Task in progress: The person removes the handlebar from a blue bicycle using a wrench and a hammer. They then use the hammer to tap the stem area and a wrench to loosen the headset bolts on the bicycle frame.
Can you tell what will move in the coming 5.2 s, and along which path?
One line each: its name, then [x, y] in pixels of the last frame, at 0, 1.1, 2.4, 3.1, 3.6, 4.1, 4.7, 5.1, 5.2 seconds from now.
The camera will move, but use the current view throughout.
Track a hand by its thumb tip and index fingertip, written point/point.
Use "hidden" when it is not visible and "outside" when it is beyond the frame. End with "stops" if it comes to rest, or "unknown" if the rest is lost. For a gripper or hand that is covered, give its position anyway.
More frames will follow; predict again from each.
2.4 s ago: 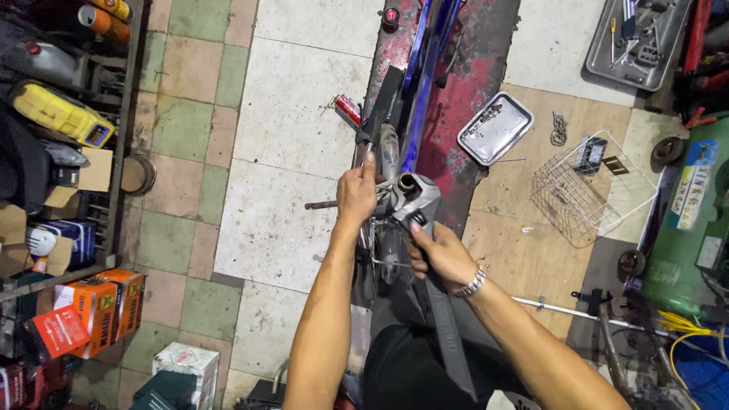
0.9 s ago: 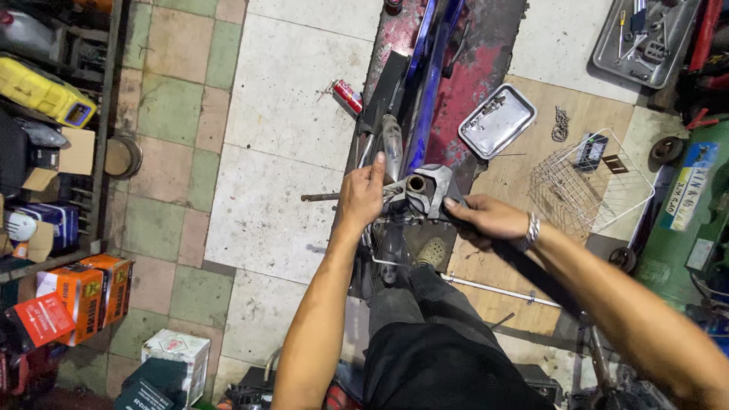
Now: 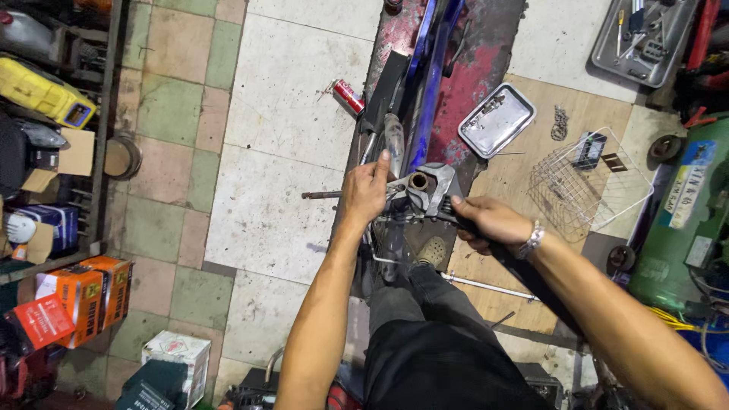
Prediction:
large adjustable wrench: [505, 251] [501, 249] [489, 166] [397, 89] [400, 96] [317, 153] [363, 263] [478, 252] [482, 234]
silver headset locknut: [419, 181] [414, 180] [418, 185] [420, 195] [428, 205] [411, 179] [391, 167] [379, 168] [377, 165]
left hand: [384, 154]/[382, 182] [382, 152]/[378, 183] [381, 153]/[384, 183] [361, 166]/[370, 166] [402, 32]/[410, 53] [261, 115]/[277, 128] [386, 317]/[366, 302] [499, 308]/[514, 264] [435, 252]/[411, 203]
right hand: [451, 198]/[459, 224] [446, 200]/[453, 221] [446, 181]/[477, 186] [412, 175]/[400, 150] [405, 174]/[378, 149] [430, 210]/[433, 202] [362, 260]/[354, 247] [457, 240]/[438, 226] [481, 220]/[456, 206]

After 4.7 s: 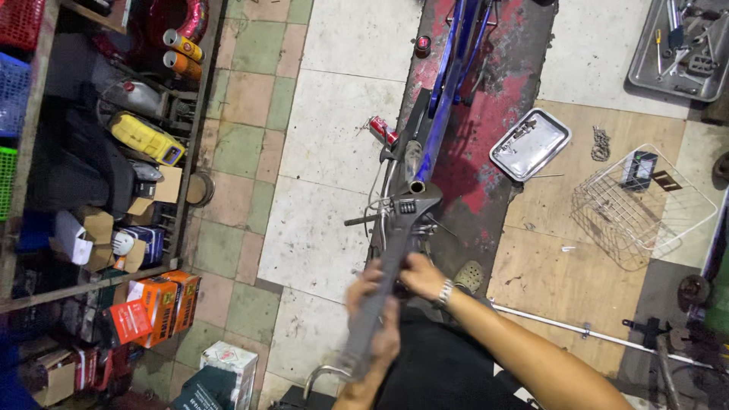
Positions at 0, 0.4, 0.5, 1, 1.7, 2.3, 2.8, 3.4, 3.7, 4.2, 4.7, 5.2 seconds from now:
large adjustable wrench: [390, 268] [496, 253] [506, 242] [453, 135] [322, 191] [530, 199] [529, 232] [517, 245] [512, 245] [507, 248] [515, 251] [513, 255]
silver headset locknut: [417, 187] [404, 186] [407, 187] [438, 190] [421, 179] [412, 169] [426, 172] [426, 172] [431, 170] [414, 180] [389, 175] [395, 221]
left hand: [398, 302]/[381, 288] [506, 298]/[513, 253] [445, 249]/[422, 207] [399, 209]/[377, 182] [400, 210]/[384, 187] [391, 196]/[378, 169] [427, 181]/[435, 166] [436, 175]/[418, 166] [430, 184]/[431, 164] [421, 170]/[404, 182] [391, 159]/[394, 173] [386, 207]/[396, 216]
right hand: [395, 273]/[388, 261] [477, 247]/[460, 236] [499, 227]/[476, 218] [447, 99]/[455, 109] [319, 195]/[316, 183] [546, 179]/[523, 203] [505, 210]/[515, 235] [492, 224]/[506, 249] [490, 229]/[505, 252] [481, 234]/[494, 253] [491, 232]/[502, 254] [483, 237]/[496, 260]

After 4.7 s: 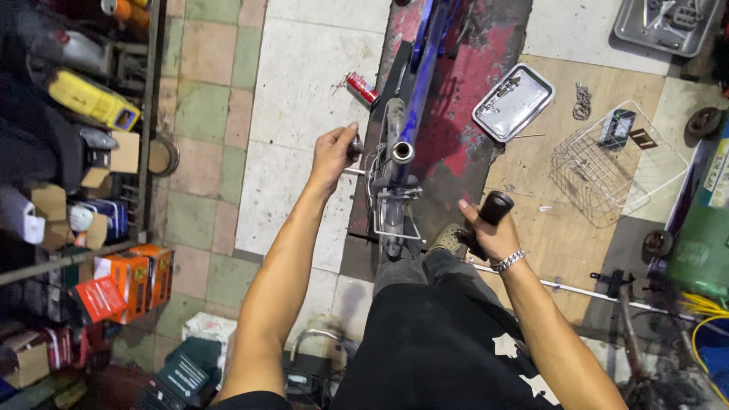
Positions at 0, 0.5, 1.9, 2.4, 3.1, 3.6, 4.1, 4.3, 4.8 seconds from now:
large adjustable wrench: [486, 222] [489, 228] [542, 221] [529, 197] [520, 160] stops
silver headset locknut: [354, 146] [363, 197] [496, 194] [503, 135] [500, 182] [555, 170] hidden hidden hidden
threaded metal headset ring: [402, 151] [402, 151] [402, 151] [402, 151] [402, 151] [402, 151] [461, 164] [452, 168] [444, 165]
left hand: [355, 129]/[360, 144] [352, 182]/[363, 192] [490, 181]/[493, 189] [508, 121]/[499, 126] [502, 173]/[502, 177] [564, 157]/[558, 159] [470, 176]/[459, 146] [452, 178]/[451, 157] [437, 172]/[437, 158]
right hand: [462, 206]/[473, 228] [454, 211]/[467, 235] [550, 182]/[534, 198] [550, 165]/[536, 164] [560, 148]/[541, 152] [552, 165]/[544, 170] [484, 168]/[473, 152] [463, 178]/[450, 159] [453, 183]/[445, 162]

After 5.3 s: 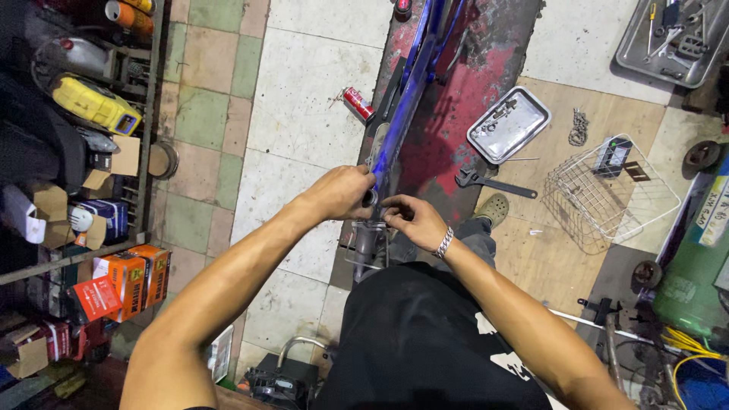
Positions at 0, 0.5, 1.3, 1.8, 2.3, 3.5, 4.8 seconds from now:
threaded metal headset ring: [369, 197] [372, 196] [374, 194] [369, 192] [386, 175] [407, 177] [436, 216]
left hand: [368, 210]/[365, 189] [365, 212]/[372, 190] [363, 217]/[372, 188] [360, 203]/[364, 177] [346, 198]/[345, 190] [346, 216]/[349, 208] [380, 213]/[381, 191]
right hand: [388, 218]/[383, 206] [388, 216]/[386, 206] [389, 218]/[388, 207] [370, 213]/[376, 192] [357, 194]/[366, 182] [361, 199]/[374, 182] [414, 211]/[407, 212]

